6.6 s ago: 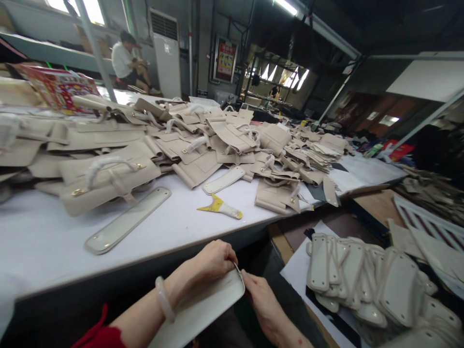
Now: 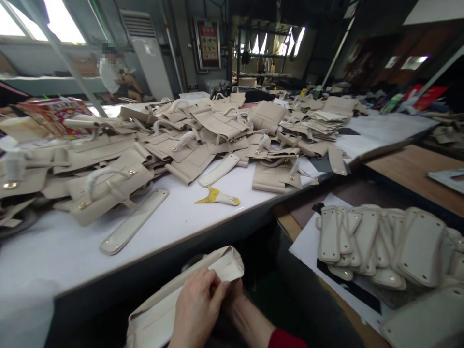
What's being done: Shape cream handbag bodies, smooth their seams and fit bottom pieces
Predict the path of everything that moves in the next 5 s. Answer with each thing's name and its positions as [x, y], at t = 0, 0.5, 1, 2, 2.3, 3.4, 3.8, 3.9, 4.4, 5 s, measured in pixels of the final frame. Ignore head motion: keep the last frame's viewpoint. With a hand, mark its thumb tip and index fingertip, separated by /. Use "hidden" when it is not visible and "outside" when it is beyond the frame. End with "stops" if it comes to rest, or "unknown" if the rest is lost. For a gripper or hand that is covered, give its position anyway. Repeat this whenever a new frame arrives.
cream handbag body: [181, 302] [182, 300] [183, 302] [192, 293] [194, 293] [199, 291] [206, 282] [192, 294] [195, 296] [199, 294]
yellow forked scraper tool: [217, 197] [217, 197] [217, 197] [217, 197] [217, 197] [217, 197] [217, 197] [217, 197] [214, 196] [252, 259]
left hand: [222, 282]/[218, 296] [223, 281]/[220, 293] [224, 283]/[221, 295] [191, 313]/[194, 321] [167, 329]/[171, 338] unknown

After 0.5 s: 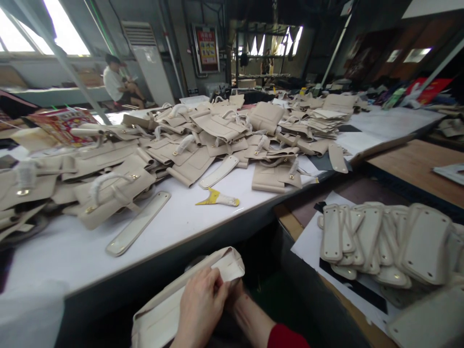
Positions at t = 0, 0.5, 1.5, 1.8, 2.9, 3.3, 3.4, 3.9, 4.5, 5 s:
cream handbag body: [185, 300] [186, 302] [195, 292] [196, 293] [200, 291] [208, 282] [194, 294] [197, 296] [201, 294] [208, 293]
yellow forked scraper tool: [218, 198] [218, 198] [218, 198] [218, 198] [218, 198] [218, 198] [218, 198] [215, 198] [253, 259] hidden
left hand: [224, 281]/[220, 292] [224, 282]/[221, 294] [192, 311]/[195, 319] [169, 327]/[174, 336] unknown

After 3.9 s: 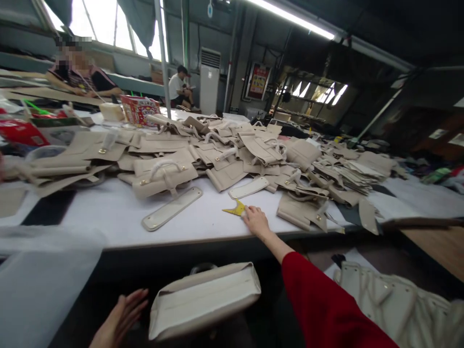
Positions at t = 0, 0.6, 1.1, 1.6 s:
yellow forked scraper tool: [241, 211] [265, 287] hidden hidden
left hand: [123, 290]/[142, 291] [255, 241]/[260, 255] [280, 259]/[270, 292] [278, 279]/[268, 292]
right hand: [243, 216]/[244, 209] [261, 272]/[256, 280] unknown

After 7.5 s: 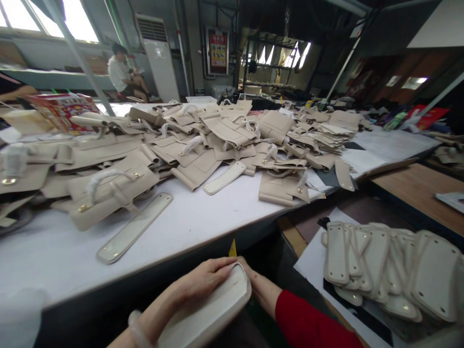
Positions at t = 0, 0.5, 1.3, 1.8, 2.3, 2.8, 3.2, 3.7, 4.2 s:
yellow forked scraper tool: [234, 259] [237, 256] [256, 279] [251, 278] [241, 268] [234, 260] [273, 253] [249, 257] [245, 261]
left hand: [234, 269]/[242, 262] [237, 281]/[245, 268] [237, 283]/[245, 274] [232, 270]/[238, 277] [233, 271]/[241, 269] [234, 270]/[241, 276] [233, 271]/[236, 280] [230, 270]/[225, 246] [230, 269]/[237, 257]
right hand: [231, 250]/[227, 257] [232, 254]/[229, 263] [244, 271]/[238, 270] [242, 271]/[237, 274] unknown

